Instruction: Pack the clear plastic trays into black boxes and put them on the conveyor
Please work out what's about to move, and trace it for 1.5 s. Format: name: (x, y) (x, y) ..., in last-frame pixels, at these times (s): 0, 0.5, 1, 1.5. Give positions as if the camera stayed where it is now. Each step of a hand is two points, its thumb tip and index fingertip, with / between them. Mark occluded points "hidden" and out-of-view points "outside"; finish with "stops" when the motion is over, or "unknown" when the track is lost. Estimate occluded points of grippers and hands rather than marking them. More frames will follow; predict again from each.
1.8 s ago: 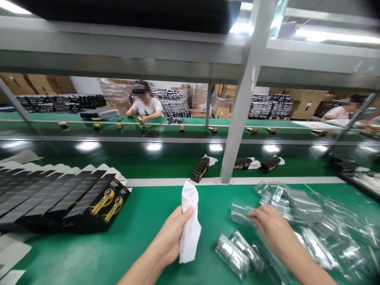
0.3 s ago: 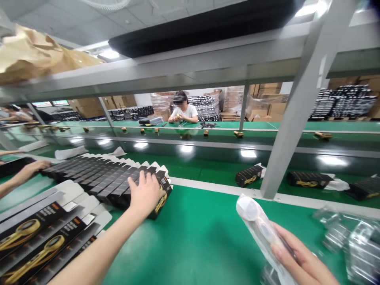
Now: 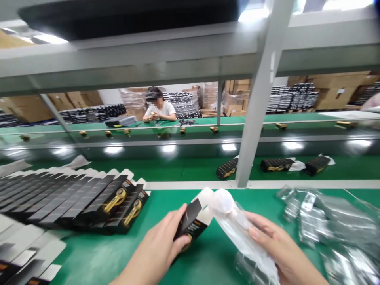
white wrapped product: (240, 230) (257, 282) (248, 246) (219, 157)
clear plastic tray: (246, 226) (253, 275) (242, 240) hidden
black product box: (191, 222) (224, 280) (214, 238) (211, 153)
left hand: (181, 231)/(183, 206) outside/(223, 258) (197, 237)/(206, 213) (210, 159)/(211, 154)
right hand: (249, 227)/(236, 217) outside/(247, 272) (261, 247)/(252, 221) (262, 223)/(259, 222)

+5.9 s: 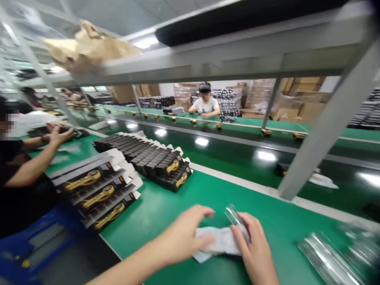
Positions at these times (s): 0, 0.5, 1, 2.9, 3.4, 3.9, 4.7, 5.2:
white wrapped product: (218, 241) (230, 224) (239, 209) hidden hidden (284, 253) (275, 262) (270, 201)
clear plastic tray: (236, 222) hidden hidden hidden hidden (296, 255) (274, 259) (266, 198)
black product box: hidden hidden hidden (179, 168) (200, 175) (232, 232) (246, 246) (245, 190)

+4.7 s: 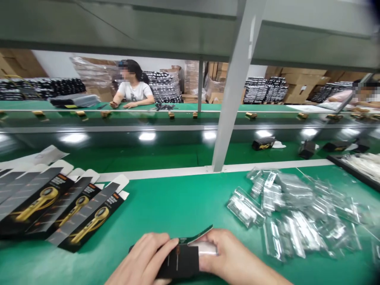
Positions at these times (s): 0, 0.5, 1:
white wrapped product: (207, 252) (201, 188) (189, 149)
clear plastic tray: (205, 249) (197, 187) hidden
black product box: (177, 260) (176, 188) (178, 147)
left hand: (163, 269)/(174, 244) (174, 193)/(178, 179) (179, 151)/(180, 141)
right hand: (196, 267)/(191, 258) (245, 205)/(242, 191) unknown

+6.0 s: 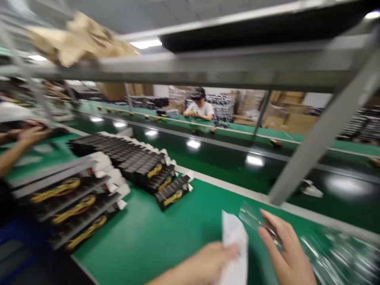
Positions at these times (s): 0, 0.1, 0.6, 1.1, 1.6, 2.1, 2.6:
white wrapped product: hidden (225, 241) (241, 237) (238, 243) (266, 242) (264, 245) outside
clear plastic tray: (256, 222) (270, 228) (255, 250) (244, 257) (274, 249) (270, 243) (267, 282)
black product box: (175, 192) (175, 192) (175, 192) (175, 192) (180, 185) (214, 226) (224, 278)
right hand: (265, 234)/(264, 218) (274, 241)/(275, 223) (252, 256)/(253, 242) (247, 272)/(250, 250) (278, 259)/(271, 240) (276, 246)/(261, 238) outside/(250, 272)

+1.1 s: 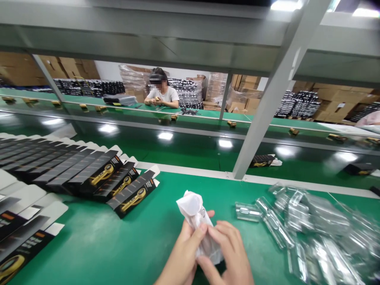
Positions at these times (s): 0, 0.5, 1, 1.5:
white wrapped product: (200, 226) (225, 215) (222, 219) (224, 253)
clear plastic tray: (206, 236) (232, 217) (227, 216) (225, 250)
black product box: (134, 195) (139, 184) (181, 215) (193, 259)
left hand: (205, 223)/(206, 210) (153, 193)/(146, 178) (182, 231)/(181, 208) (190, 276)/(195, 233)
right hand: (209, 249)/(210, 228) (234, 225)/(230, 210) (230, 217)/(220, 214) (221, 258)/(211, 247)

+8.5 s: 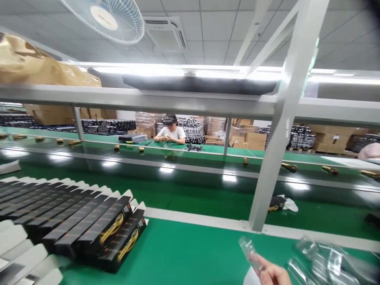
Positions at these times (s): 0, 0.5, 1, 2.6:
clear plastic tray: hidden (286, 253) (279, 259) hidden
black product box: (125, 241) (125, 241) (125, 241) (166, 237)

